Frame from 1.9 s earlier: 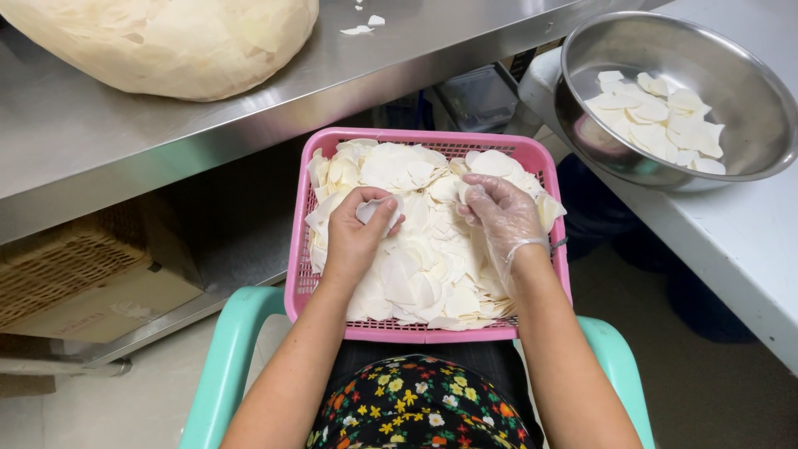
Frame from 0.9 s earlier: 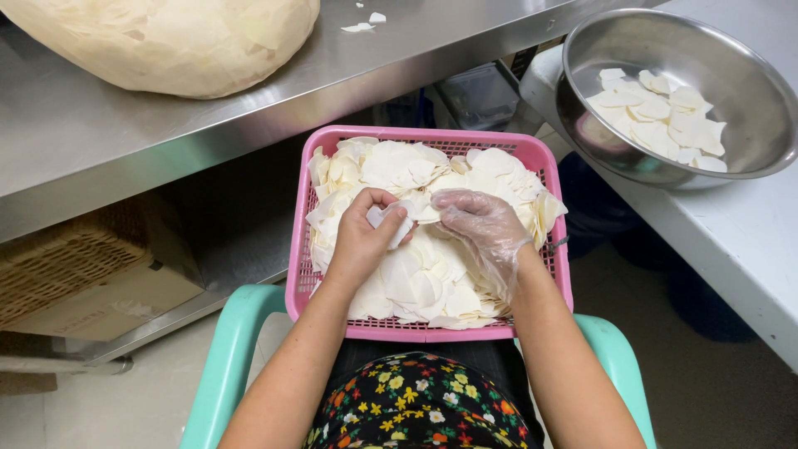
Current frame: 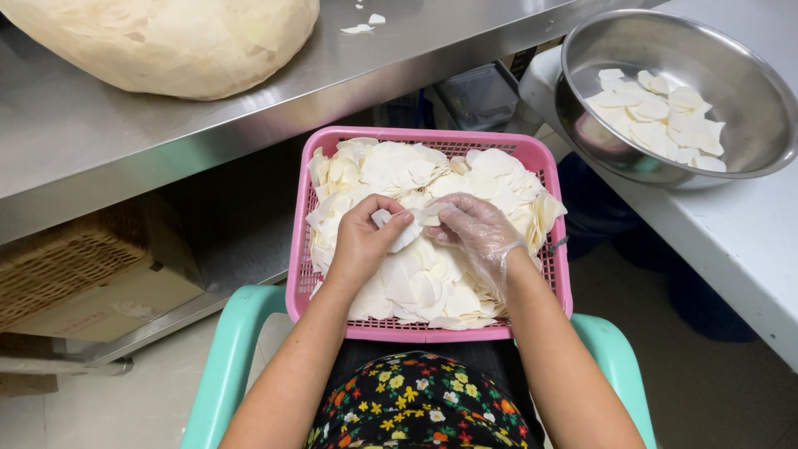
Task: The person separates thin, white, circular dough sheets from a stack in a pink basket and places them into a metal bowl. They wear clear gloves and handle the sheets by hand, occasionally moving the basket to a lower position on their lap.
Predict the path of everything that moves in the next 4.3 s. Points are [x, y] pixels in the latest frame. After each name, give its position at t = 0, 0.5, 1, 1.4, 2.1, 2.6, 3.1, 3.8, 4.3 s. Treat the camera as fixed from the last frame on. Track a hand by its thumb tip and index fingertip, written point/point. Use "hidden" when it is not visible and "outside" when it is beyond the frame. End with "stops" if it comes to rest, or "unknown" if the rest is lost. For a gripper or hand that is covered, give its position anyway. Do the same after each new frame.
thin white dough sheets: [405, 224] [408, 233] [417, 231] [423, 229] [674, 59] hidden hidden hidden hidden
small stack of white round dough sheets: hidden hidden hidden hidden hidden hidden hidden [444, 180] [396, 187]
left hand: [410, 219]/[399, 216] [397, 200]/[400, 211] [404, 218]/[410, 206] [399, 214]/[412, 198] [394, 207]/[398, 201] [373, 39]/[371, 41] [438, 148]/[445, 132] [436, 185]/[444, 176] [400, 184]/[396, 166]
right hand: [438, 210]/[428, 206] [417, 233]/[422, 207] [414, 235]/[422, 207] [420, 239]/[427, 208] [654, 79]/[694, 49] [522, 162]/[523, 136] [455, 211]/[453, 187] [462, 210]/[460, 172] [472, 177]/[475, 164]

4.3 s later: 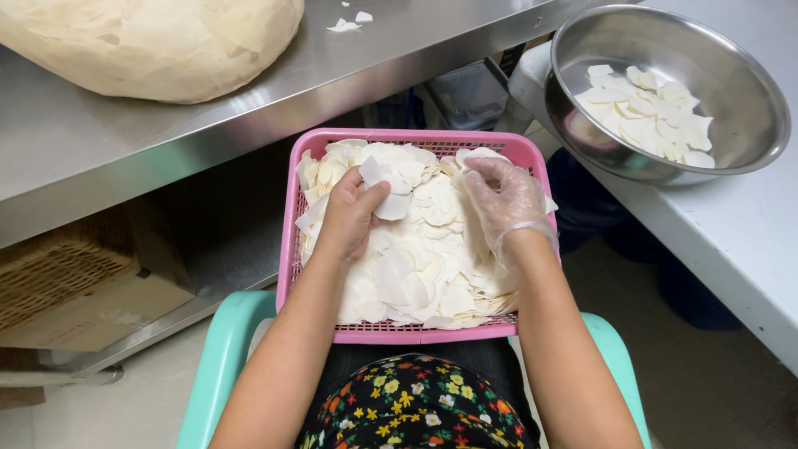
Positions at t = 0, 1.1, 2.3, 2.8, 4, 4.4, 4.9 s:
small stack of white round dough sheets: [385, 190] [381, 194] [372, 193] [368, 192] [374, 194] [374, 194] [391, 202]
left hand: [389, 186]/[385, 168] [398, 189]/[388, 168] [378, 178]/[376, 162] [370, 170]/[368, 160] [390, 191]/[380, 163] [388, 190]/[380, 165] [409, 199]/[402, 175]
right hand: [462, 178]/[465, 164] [438, 222]/[438, 187] [438, 194]/[437, 176] [436, 203]/[437, 183] [439, 235]/[430, 220] [446, 233]/[433, 207] [436, 196]/[432, 172]

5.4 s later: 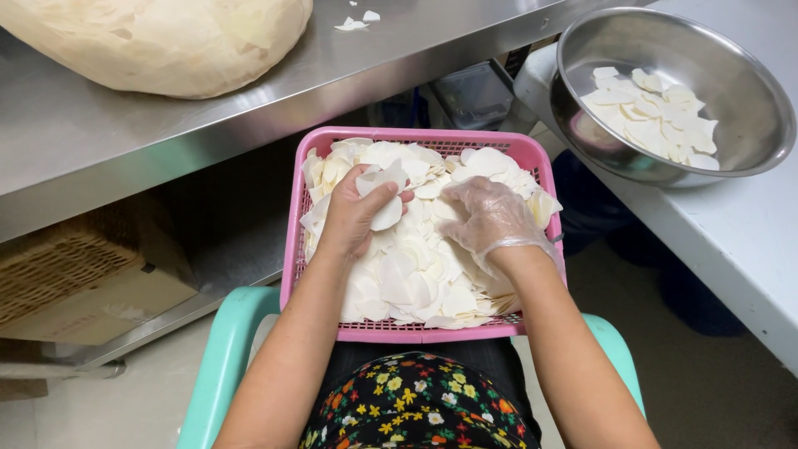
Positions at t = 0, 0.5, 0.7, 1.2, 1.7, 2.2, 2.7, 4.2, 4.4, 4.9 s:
right hand: [443, 231]/[447, 195] [438, 235]/[439, 207] [445, 221]/[436, 205] [427, 234]/[420, 220] [458, 195]/[452, 184] [462, 191]/[455, 188] [450, 248]/[442, 219] [428, 241]/[415, 207] [427, 233]/[421, 213] [448, 193]/[443, 170]

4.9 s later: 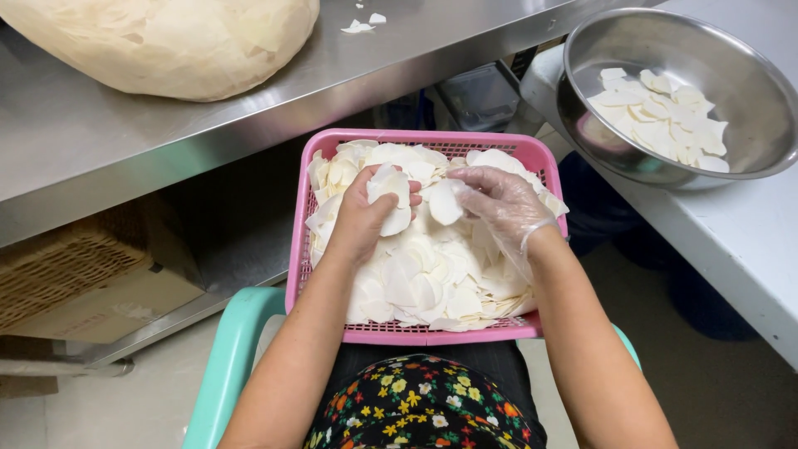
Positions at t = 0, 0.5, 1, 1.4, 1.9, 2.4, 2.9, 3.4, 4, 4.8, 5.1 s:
small stack of white round dough sheets: [390, 198] [397, 200] [381, 194] [381, 196] [380, 196] [381, 197] [379, 196] [379, 195] [385, 204] [699, 17] [655, 110]
small white dough scrap: hidden hidden hidden hidden hidden hidden [433, 194] [431, 192] outside hidden hidden
left hand: [400, 200]/[400, 171] [413, 198]/[403, 172] [388, 192]/[385, 167] [386, 190]/[385, 167] [387, 190]/[386, 167] [387, 191]/[386, 167] [384, 191]/[385, 166] [384, 190]/[384, 167] [389, 192]/[388, 172] outside [499, 89]/[473, 56]
right hand: [454, 195]/[449, 172] [432, 204]/[437, 178] [425, 237]/[420, 212] [445, 208]/[440, 193] [459, 204]/[468, 178] [462, 206]/[457, 194] [438, 208]/[443, 200] [438, 205]/[440, 190] outside [469, 209]/[469, 171] [503, 169]/[496, 156]

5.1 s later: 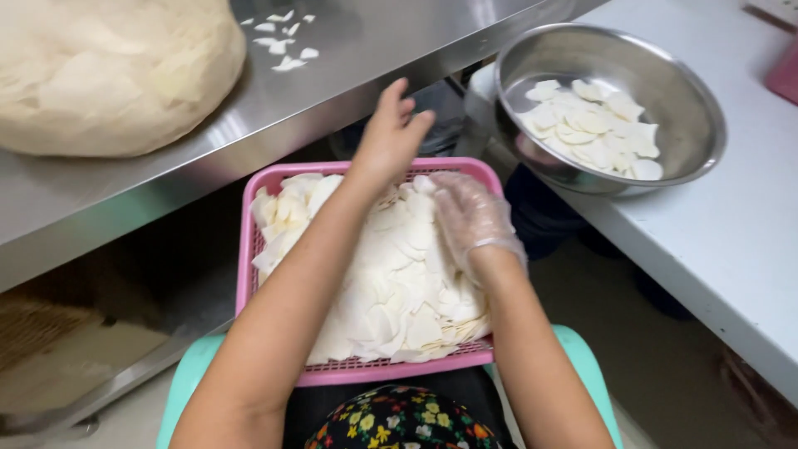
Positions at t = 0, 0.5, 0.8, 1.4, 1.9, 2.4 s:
left hand: [428, 113]/[403, 81] [344, 244]/[338, 227] [351, 248]/[349, 224] [352, 231]/[355, 214] [367, 239]/[356, 217] [371, 242]/[368, 220]
right hand: [440, 192]/[434, 179] [392, 239]/[396, 207] [394, 229]/[400, 201] [394, 217]/[398, 200] stops

